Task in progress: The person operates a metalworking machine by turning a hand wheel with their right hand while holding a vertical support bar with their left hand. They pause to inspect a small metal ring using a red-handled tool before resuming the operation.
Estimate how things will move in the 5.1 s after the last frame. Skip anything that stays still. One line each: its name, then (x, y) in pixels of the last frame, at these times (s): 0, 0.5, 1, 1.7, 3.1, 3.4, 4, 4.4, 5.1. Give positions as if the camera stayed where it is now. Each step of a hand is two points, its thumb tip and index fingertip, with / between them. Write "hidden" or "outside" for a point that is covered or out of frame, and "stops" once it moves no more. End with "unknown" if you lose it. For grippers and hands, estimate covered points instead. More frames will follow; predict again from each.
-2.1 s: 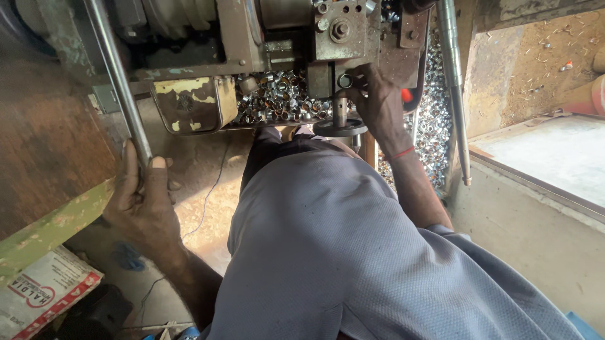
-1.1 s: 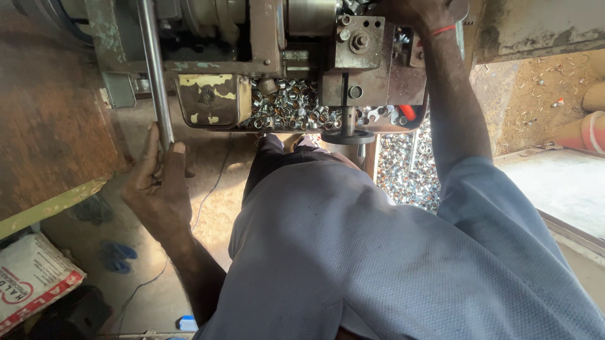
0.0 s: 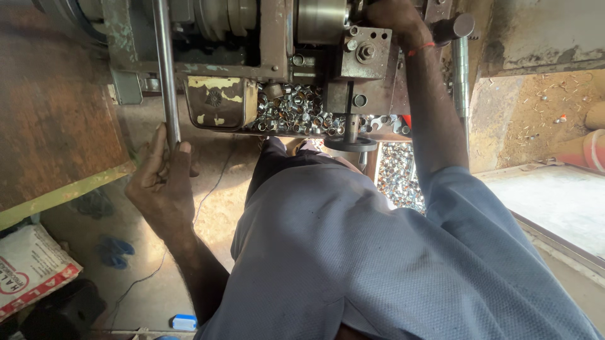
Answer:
small metal ring: (359, 100) (359, 100) (359, 100) (359, 100) hidden hidden (349, 102) (337, 93) (344, 96)
red-handled tool: (407, 121) (407, 121) (407, 121) (407, 121) (393, 129) (406, 141) (402, 115) (393, 118) (381, 116)
long steel lever with end knob: (166, 68) (167, 71) (172, 69) (142, 49) (159, 78) stops
left hand: (185, 147)/(162, 124) (185, 149)/(161, 126) (187, 145)/(165, 123) (172, 134)/(154, 117) (361, 108)/(365, 86) (350, 106)/(362, 89) (347, 112)/(354, 87) (328, 99)/(341, 78) (340, 101)/(349, 80)
right hand: (365, 9)/(364, 12) outside (373, 4)/outside (397, 131)/(394, 130) (386, 127)/(397, 126) (401, 146)/(410, 143) (395, 127)/(412, 117) (393, 139)/(407, 120) (377, 131)/(393, 119)

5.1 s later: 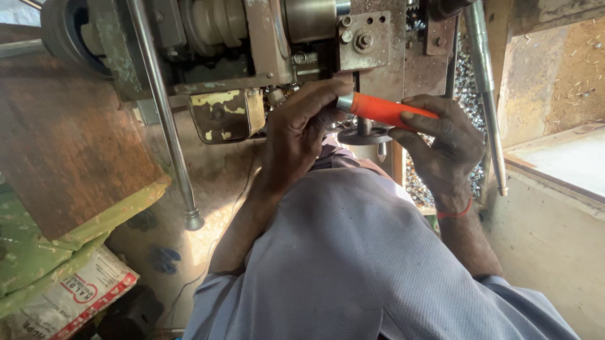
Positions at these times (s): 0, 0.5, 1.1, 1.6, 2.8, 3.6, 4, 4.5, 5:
small metal ring: (345, 102) (342, 103) (368, 124) (362, 124) (345, 122) (339, 136) (342, 136) (320, 132) (331, 138)
red-handled tool: (392, 112) (388, 116) (378, 123) (363, 121) (380, 131) (372, 141) (375, 141) (450, 102) (362, 173)
left hand: (341, 108)/(348, 85) (337, 107)/(345, 86) (369, 144)/(362, 87) (367, 141)/(365, 119) (347, 133)/(348, 105) (344, 145)/(349, 124) (346, 146)/(347, 125) (314, 143)/(313, 119) (330, 150)/(333, 124)
right hand: (389, 131)/(405, 117) (385, 134)/(401, 117) (362, 139)/(372, 111) (343, 133)/(344, 105) (365, 142)/(382, 116) (359, 150)/(370, 127) (366, 153)/(372, 127) (444, 118)/(444, 87) (340, 155)/(362, 149)

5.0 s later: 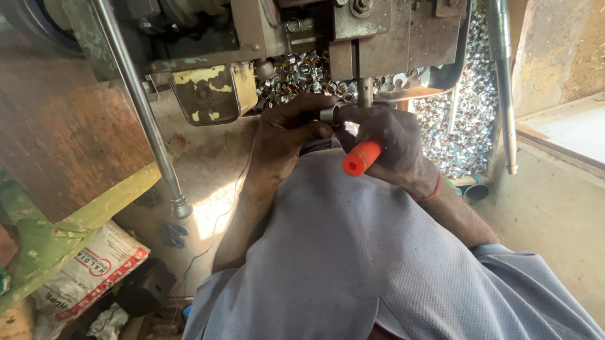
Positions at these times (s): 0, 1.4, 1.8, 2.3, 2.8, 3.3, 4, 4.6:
small metal ring: (329, 115) (346, 108) (343, 111) (350, 115) (337, 108) (333, 109) (340, 112) hidden
red-handled tool: (363, 156) (397, 102) (398, 100) (382, 105) (384, 108) (374, 116) (376, 118) (438, 97)
left hand: (329, 130)/(331, 101) (343, 127)/(342, 113) (343, 130)/(338, 121) (351, 134)/(345, 98) (340, 128)/(333, 95) (338, 126)/(335, 96) (343, 120)/(345, 100) (315, 64)/(309, 59)
right hand: (339, 136)/(364, 130) (357, 118)/(384, 97) (356, 119)/(382, 98) (359, 117)/(370, 98) (383, 126)/(391, 99) (364, 133)/(370, 105) (367, 132)/(373, 104) (441, 87)/(434, 91)

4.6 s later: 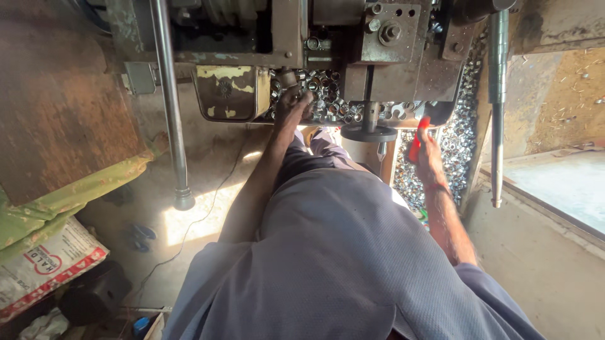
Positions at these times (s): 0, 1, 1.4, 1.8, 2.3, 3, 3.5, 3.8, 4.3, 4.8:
red-handled tool: (419, 139) hidden hidden hidden hidden hidden hidden hidden (407, 116) hidden
long steel lever with end knob: (170, 94) (184, 58) (188, 36) (181, 14) (169, 17) (172, 31) (156, 57) (147, 79) (149, 91) (115, 106)
left hand: (313, 94)/(308, 88) (192, 152)/(126, 123) (199, 138)/(154, 117) (171, 133)/(165, 135) (170, 148)/(161, 144) (185, 137)/(177, 130) (203, 138)/(187, 123) (215, 148)/(198, 129) (221, 149)/(202, 131) (206, 158)/(177, 129)
right hand: (422, 130)/(416, 133) (421, 0)/outside (431, 67)/(427, 57) (486, 44)/(506, 24) (474, 7)/outside (469, 19)/(462, 10) (447, 30)/(448, 13) (462, 12)/(451, 4) (454, 52)/(467, 42) (329, 120)/(321, 109)

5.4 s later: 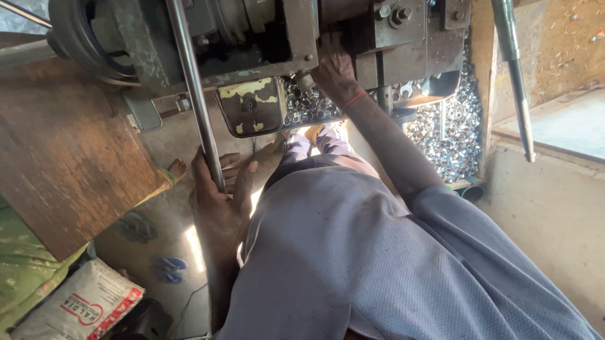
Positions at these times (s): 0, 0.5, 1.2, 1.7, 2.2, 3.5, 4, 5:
long steel lever with end knob: (197, 96) (192, 85) (186, 91) (194, 92) (194, 102) (202, 111) (201, 86) (137, 95)
left hand: (253, 163)/(214, 143) (251, 158)/(213, 144) (242, 160)/(208, 138) (240, 166)/(234, 134) (236, 178)/(241, 135) (243, 193)/(244, 165) (246, 165)/(240, 145) (85, 217)/(83, 205)
right hand: (313, 52)/(315, 40) (305, 33)/(304, 8) (302, 41)/(298, 24) (315, 49)/(316, 36) (329, 93)/(312, 66) (366, 197)/(366, 179) (392, 135)/(406, 130) (365, 122)/(359, 114)

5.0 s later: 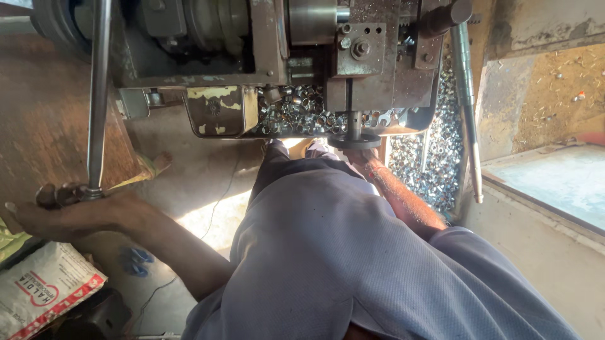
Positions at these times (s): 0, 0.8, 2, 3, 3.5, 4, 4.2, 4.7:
long steel lever with end knob: (99, 97) (64, 83) (68, 84) (65, 84) (64, 85) (63, 83) (62, 85) (80, 72)
black hand wheel: (354, 141) (354, 125) (351, 104) (348, 87) (348, 93) (352, 121) stops
left hand: (19, 210)/(24, 197) outside outside outside outside outside outside (39, 151)/outside
right hand: (340, 147)/(336, 139) (331, 141)/(331, 150) (356, 147)/(357, 146) (397, 132)/(370, 154) (382, 135)/(363, 156) (361, 168)/(358, 171) (346, 171)/(347, 159) (332, 157)/(332, 152)

